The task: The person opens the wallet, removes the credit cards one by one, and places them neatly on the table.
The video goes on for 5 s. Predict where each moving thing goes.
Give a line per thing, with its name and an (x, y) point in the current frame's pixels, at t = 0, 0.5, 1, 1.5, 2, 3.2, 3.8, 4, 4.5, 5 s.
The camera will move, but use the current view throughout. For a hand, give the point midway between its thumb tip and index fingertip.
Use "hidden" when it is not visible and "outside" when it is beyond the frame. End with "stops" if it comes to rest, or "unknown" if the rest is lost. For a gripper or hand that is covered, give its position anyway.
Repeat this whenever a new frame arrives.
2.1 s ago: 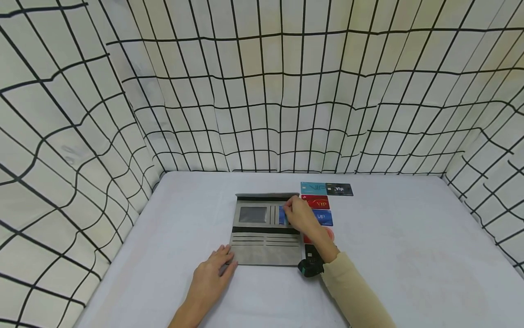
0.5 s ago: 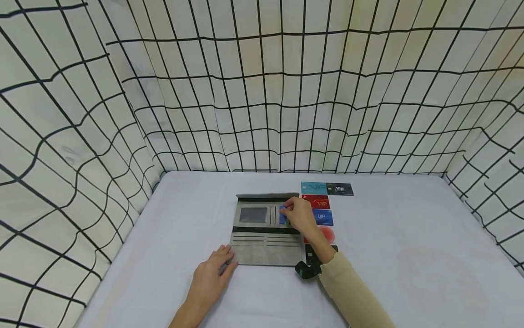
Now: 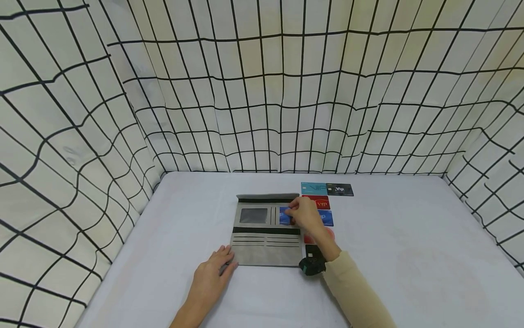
dark blue VIP card: (287, 216) (289, 217) (289, 216) (291, 217) (294, 216) (305, 204) (313, 200) (317, 200) (322, 197) (324, 198)
right hand: (277, 209) (282, 210) (282, 211) (285, 212) (290, 211) (305, 199) (314, 195) (316, 195) (321, 194) (324, 195)

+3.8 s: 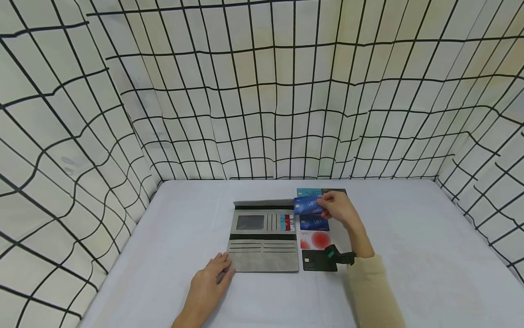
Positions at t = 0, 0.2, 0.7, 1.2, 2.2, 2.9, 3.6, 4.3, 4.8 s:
dark blue VIP card: (309, 205) (312, 204) (317, 202) (319, 203) (331, 204) (339, 205) stops
right hand: (309, 200) (311, 200) (317, 198) (319, 199) (331, 200) (340, 201) (338, 205) stops

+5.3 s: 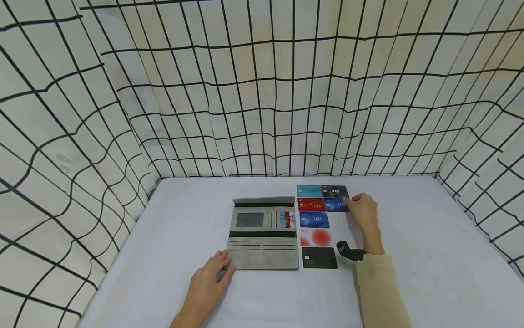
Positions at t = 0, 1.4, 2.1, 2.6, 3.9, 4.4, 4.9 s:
right hand: (338, 199) (323, 193) (319, 193) (317, 193) (298, 196) (292, 198) (287, 202)

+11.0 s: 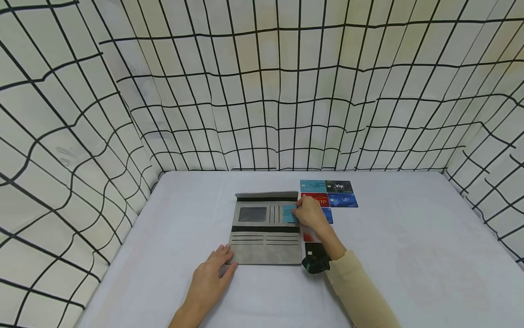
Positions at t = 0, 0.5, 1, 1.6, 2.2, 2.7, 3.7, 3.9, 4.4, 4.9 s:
teal VIP card: (291, 214) (291, 213) (293, 213) (298, 212) (307, 207) (318, 202) (344, 201) (348, 203) (351, 209) (350, 214)
right hand: (283, 208) (282, 208) (287, 208) (297, 206) (306, 201) (318, 197) (345, 198) (348, 200) (351, 205) (349, 210)

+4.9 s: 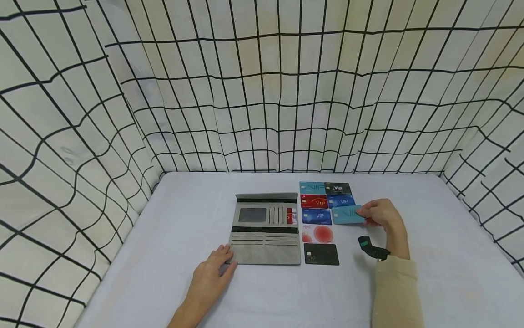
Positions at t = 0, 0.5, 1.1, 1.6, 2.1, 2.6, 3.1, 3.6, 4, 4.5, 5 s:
right hand: (348, 211) (347, 215) (347, 216) (348, 216) (346, 202) (337, 194) (322, 192) (307, 193) (296, 197) (286, 204) (277, 210)

